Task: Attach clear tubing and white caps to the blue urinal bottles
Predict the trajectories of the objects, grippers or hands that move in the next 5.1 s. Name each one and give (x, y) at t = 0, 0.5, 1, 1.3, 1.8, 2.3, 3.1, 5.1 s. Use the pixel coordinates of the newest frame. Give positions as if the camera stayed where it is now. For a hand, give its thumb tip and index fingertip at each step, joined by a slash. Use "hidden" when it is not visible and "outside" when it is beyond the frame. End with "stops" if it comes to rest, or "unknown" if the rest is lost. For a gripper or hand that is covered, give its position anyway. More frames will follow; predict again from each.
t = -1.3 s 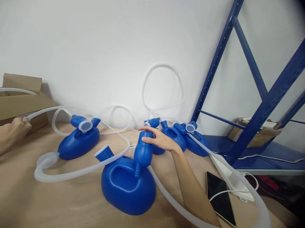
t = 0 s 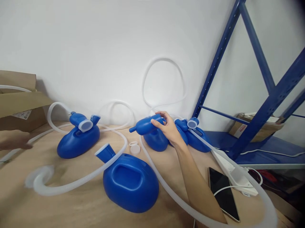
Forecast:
blue urinal bottle: (131, 183) (130, 185) (126, 207) (125, 209) (143, 191) (130, 192) (128, 194) (137, 182)
blue funnel attachment: (147, 125) (141, 153) (130, 181) (131, 179) (143, 130) (132, 136) (136, 134) (132, 151)
clear tube with wide connector: (83, 181) (82, 183) (81, 187) (79, 190) stops
white plastic ring: (102, 149) (103, 149) (109, 149) (112, 148) (116, 148) (102, 149) (104, 147) (107, 149)
right hand: (150, 120)/(153, 114) (141, 141)/(136, 130) (122, 163)/(108, 160) (125, 157)/(113, 154) (144, 123)/(147, 114) (132, 139)/(135, 133) (139, 130)/(146, 127) (142, 172)/(134, 153)

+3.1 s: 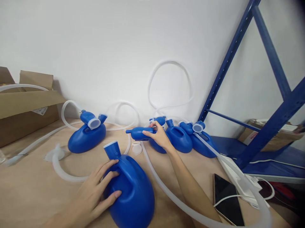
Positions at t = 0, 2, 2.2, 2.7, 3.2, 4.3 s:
blue urinal bottle: (131, 192) (139, 180) (141, 179) (145, 183) (145, 186) (166, 147)
blue funnel attachment: (141, 134) (137, 150) (139, 152) (144, 154) (143, 155) (183, 127)
white plastic ring: (111, 144) (113, 146) (110, 153) (114, 154) hidden (137, 148)
left hand: (117, 191)/(120, 175) (119, 145)/(112, 150) (119, 148)/(109, 155) (122, 151)/(113, 157) unknown
right hand: (144, 130)/(151, 128) (146, 171)/(138, 152) (150, 169)/(139, 159) (155, 172)/(142, 162) (152, 173)/(146, 162) (177, 145)/(175, 136)

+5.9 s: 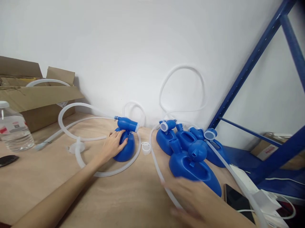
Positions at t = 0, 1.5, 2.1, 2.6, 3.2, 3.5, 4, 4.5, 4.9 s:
clear corrugated tube: (61, 119) (69, 117) (68, 120) (65, 127) (68, 118) (96, 122) stops
left hand: (126, 137)/(125, 131) (115, 116)/(113, 123) (119, 126)/(115, 122) (117, 124)/(107, 124) (110, 112)/(107, 108) (129, 124)/(128, 119) (130, 128)/(128, 120) stops

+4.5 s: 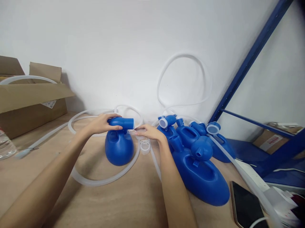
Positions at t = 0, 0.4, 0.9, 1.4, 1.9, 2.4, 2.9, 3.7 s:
blue urinal bottle with funnel: (119, 145) (118, 145) (120, 145) (118, 146) (118, 146) (117, 147) (111, 149) (106, 150)
translucent white cap with strap: (134, 124) (133, 124) (134, 124) (132, 125) (132, 125) (133, 126) (143, 133) hidden
left hand: (124, 127)/(122, 118) (122, 127)/(121, 119) (122, 128)/(121, 118) (121, 128)/(121, 119) (121, 128)/(120, 118) (119, 129)/(120, 118) (113, 130)/(113, 119) (99, 110)/(105, 115)
right hand: (133, 133)/(134, 129) (122, 133)/(123, 133) (128, 131)/(127, 133) (144, 122)/(144, 120) (128, 120)/(131, 120) (134, 117)/(133, 119) (143, 132)/(142, 135) (143, 131)/(140, 132)

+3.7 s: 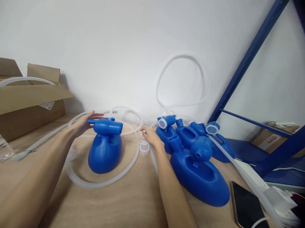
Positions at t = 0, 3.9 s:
blue urinal bottle with funnel: (105, 152) (113, 154)
white plastic ring: (111, 118) (97, 122)
left hand: (98, 111)/(104, 116) (106, 118)/(97, 125)
right hand: (142, 132)/(140, 132) (111, 147)/(112, 141)

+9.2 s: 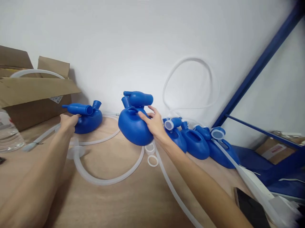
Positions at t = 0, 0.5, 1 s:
blue urinal bottle: (135, 126) (104, 125) (101, 124)
blue funnel attachment: (139, 99) (104, 105) (106, 106)
right hand: (138, 111)/(147, 105) (99, 119)/(105, 110) (151, 127)/(151, 128)

